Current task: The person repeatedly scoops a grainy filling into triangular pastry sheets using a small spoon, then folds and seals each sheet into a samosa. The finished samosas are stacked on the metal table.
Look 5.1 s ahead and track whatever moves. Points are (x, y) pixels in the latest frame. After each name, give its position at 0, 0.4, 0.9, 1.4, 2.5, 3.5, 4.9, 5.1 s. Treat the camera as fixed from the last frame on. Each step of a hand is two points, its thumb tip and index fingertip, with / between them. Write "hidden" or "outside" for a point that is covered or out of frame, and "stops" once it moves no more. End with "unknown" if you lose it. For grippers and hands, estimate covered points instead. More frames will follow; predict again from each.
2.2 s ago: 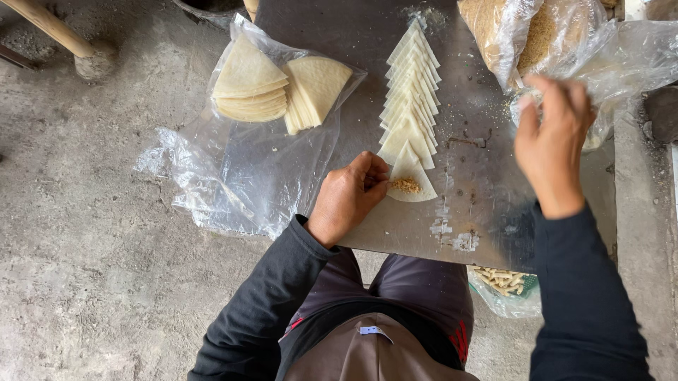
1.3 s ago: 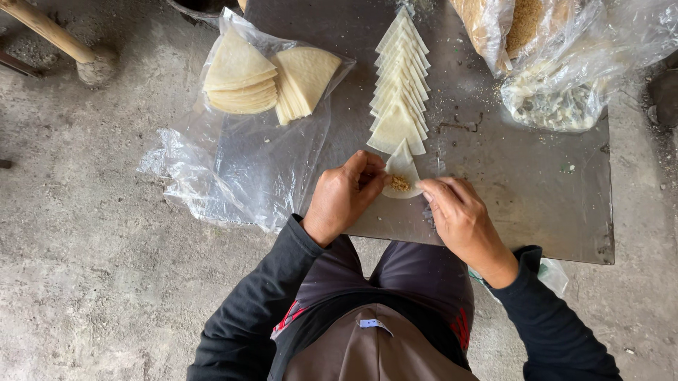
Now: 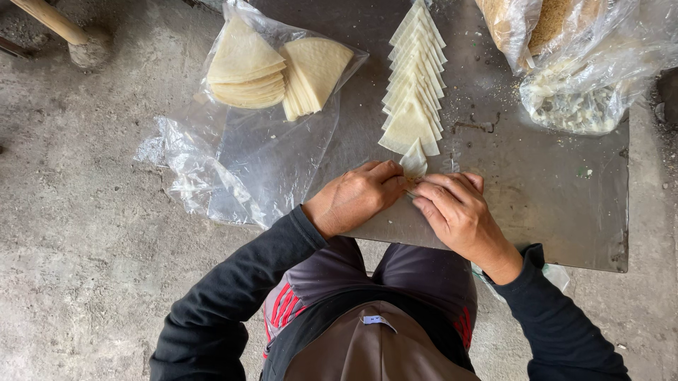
triangular pastry sheet: (413, 171) (413, 178) (414, 185) (413, 182) (413, 179) (412, 175) (489, 203) (565, 301)
left hand: (393, 195)/(408, 179) (406, 203)/(402, 192) (402, 180)/(400, 173) (391, 191)/(393, 182) (399, 182)/(395, 173) (402, 180)/(397, 172) (382, 141)/(372, 133) (384, 148)/(374, 140)
right hand: (415, 203)/(416, 188) (421, 202)/(419, 192) (421, 198)/(420, 186) (417, 200)/(419, 185) (414, 195)/(416, 181) (420, 189)/(420, 176) (506, 220)/(501, 202) (573, 316)/(572, 305)

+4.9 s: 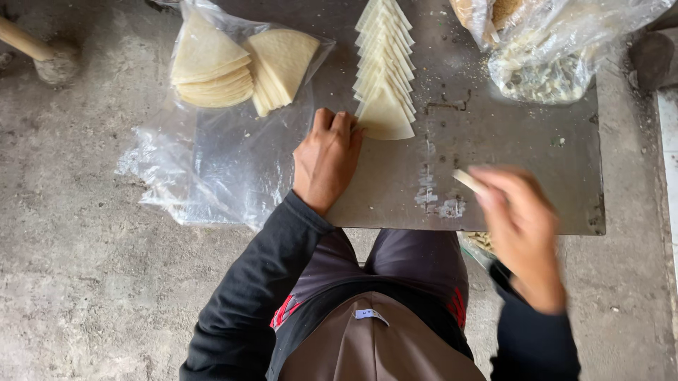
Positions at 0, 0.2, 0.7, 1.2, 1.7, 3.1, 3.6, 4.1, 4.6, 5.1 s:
triangular pastry sheet: (469, 181) (554, 270) hidden hidden hidden hidden hidden hidden hidden hidden
triangular pastry sheet: (385, 117) (385, 117) (385, 117) (385, 117) (402, 89) (394, 137) (395, 137) (390, 142) stops
small white plastic spoon: hidden hidden hidden hidden hidden (511, 8) (496, 27) (523, 36) (403, 140) (400, 140)
left hand: (360, 130)/(349, 123) (363, 137)/(352, 130) (358, 135)/(349, 123) (365, 129)/(356, 124) (371, 118)/(369, 107) (374, 142)/(364, 125) (374, 143)/(365, 126) (368, 148)/(358, 130) stops
right hand: (487, 196)/(481, 179) (563, 284)/(561, 273) (544, 222)/(554, 219) (603, 196)/(610, 194) (418, 72)/(420, 72) (529, 19)/(527, 12) (509, 25)/(502, 27) (543, 56)/(540, 50) (430, 143)/(428, 139) (432, 146)/(429, 140)

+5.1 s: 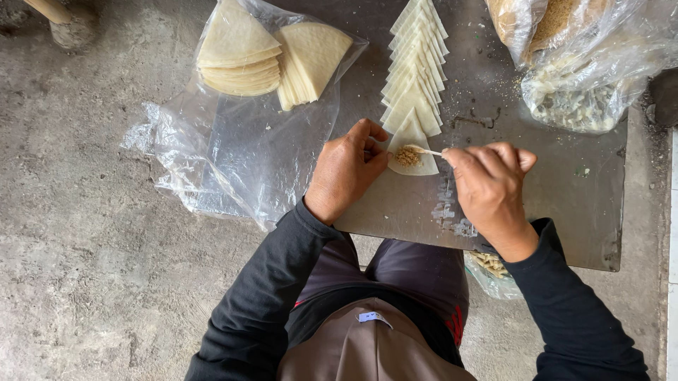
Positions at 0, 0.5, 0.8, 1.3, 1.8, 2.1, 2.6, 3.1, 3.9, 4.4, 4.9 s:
small white plastic spoon: (424, 151) (572, 38) (544, 45) stops
left hand: (384, 155)/(380, 136) (390, 150)/(384, 138) (390, 152)/(389, 141) (394, 161)/(393, 151) (401, 162)/(398, 150) (399, 165)/(402, 153) (382, 175)/(401, 159) (401, 191)/(401, 160) (403, 163)/(403, 154) (403, 171)/(401, 163) (401, 164)/(393, 159)
right hand: (450, 159)/(448, 153) (600, 57)/(590, 54) (541, 61)/(540, 47) (434, 171)/(430, 161) (416, 165)/(418, 150) (413, 172)/(413, 162) (415, 177)/(410, 166) (415, 175)/(415, 166) (423, 174)/(417, 165) (411, 188)/(416, 169) (410, 176)/(415, 160)

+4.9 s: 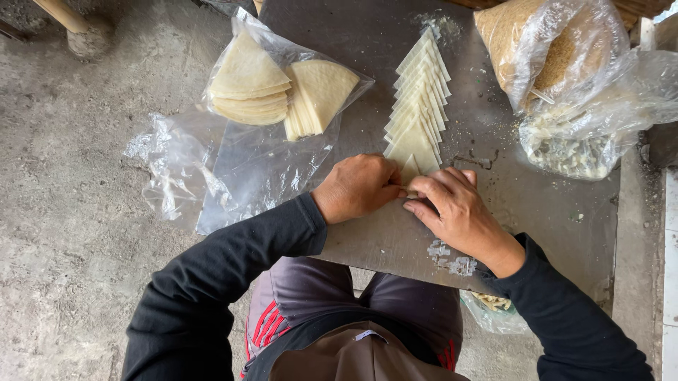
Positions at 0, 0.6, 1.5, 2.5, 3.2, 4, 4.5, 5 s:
triangular pastry sheet: (409, 182) (401, 174) (406, 171) (411, 156) (496, 248) hidden hidden hidden
left hand: (400, 194)/(392, 188) (399, 175)/(398, 166) (402, 174)/(397, 163) (388, 145)/(391, 134) (385, 152)/(375, 144) (380, 148)/(373, 140) (386, 142)/(380, 131) (381, 141)/(383, 131)
right hand: (408, 207)/(414, 192) (407, 188)/(411, 180) (412, 181)/(416, 174) (414, 176)/(419, 147) (514, 264)/(507, 248) (550, 291)/(556, 291) (602, 282)/(611, 279) (422, 141)/(424, 138)

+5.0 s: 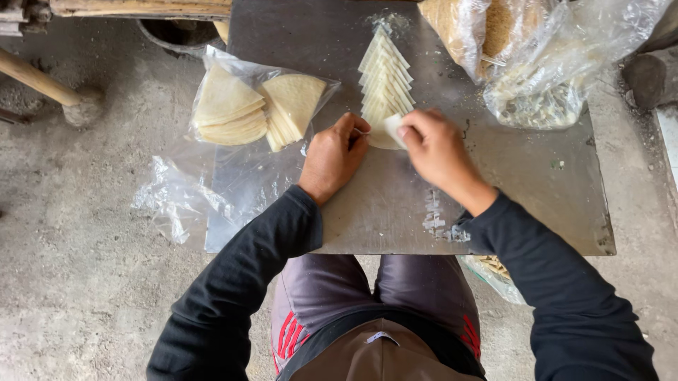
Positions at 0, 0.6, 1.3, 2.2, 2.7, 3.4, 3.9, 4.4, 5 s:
triangular pastry sheet: (390, 129) (388, 137) (389, 144) stops
small white plastic spoon: (494, 60) (494, 60) (489, 57) (500, 55) (490, 58) (496, 56) (452, 108) (398, 147) (440, 119)
left hand: (362, 138)/(363, 128) (367, 132)/(369, 128) (371, 150)/(365, 127) stops
right hand: (402, 130)/(403, 126) (393, 161)/(388, 150) (502, 64)/(498, 55) (517, 61)/(512, 54) (503, 59)/(499, 56) (513, 61)/(508, 54) (479, 114)/(475, 109) (423, 151)/(415, 144) (471, 126)/(467, 123)

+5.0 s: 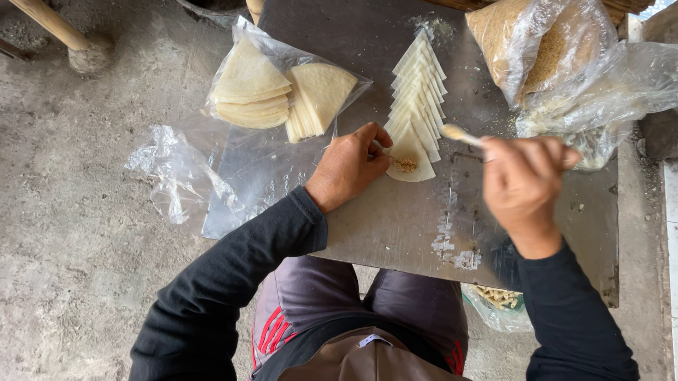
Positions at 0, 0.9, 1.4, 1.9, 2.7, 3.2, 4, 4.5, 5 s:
triangular pastry sheet: (408, 159) (409, 158) (409, 159) (408, 157) (408, 156) (410, 160) (417, 173) stops
small white plastic spoon: (465, 138) (524, 95) stops
left hand: (385, 158)/(383, 144) (389, 161)/(389, 144) (394, 169)/(398, 159) (397, 176)/(400, 166) (398, 183)/(404, 165) (401, 183)/(404, 166) (406, 177)/(403, 168) (408, 180)/(405, 170) (409, 186)/(409, 177)
right hand: (492, 150)/(489, 146) (432, 181)/(428, 169) (429, 173)/(424, 165) (414, 174)/(420, 160) (413, 180)/(414, 167) (416, 179)/(415, 171) (426, 183)/(426, 173) (428, 192)/(438, 176) (430, 184)/(429, 178)

